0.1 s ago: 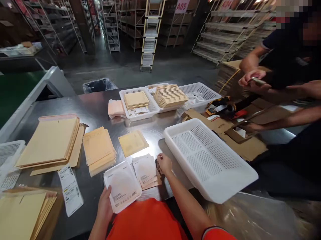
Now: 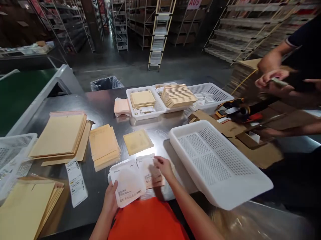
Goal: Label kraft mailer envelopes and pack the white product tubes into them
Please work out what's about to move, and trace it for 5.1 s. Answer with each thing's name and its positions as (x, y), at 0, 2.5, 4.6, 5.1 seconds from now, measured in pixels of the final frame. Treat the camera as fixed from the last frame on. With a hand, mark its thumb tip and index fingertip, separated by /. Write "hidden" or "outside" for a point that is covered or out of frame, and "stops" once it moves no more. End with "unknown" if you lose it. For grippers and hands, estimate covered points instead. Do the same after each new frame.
small kraft mailer envelope: (103, 142) (97, 144) hidden hidden
left hand: (119, 180)/(117, 175) (103, 156)/(101, 158) (134, 177)/(133, 177) unknown

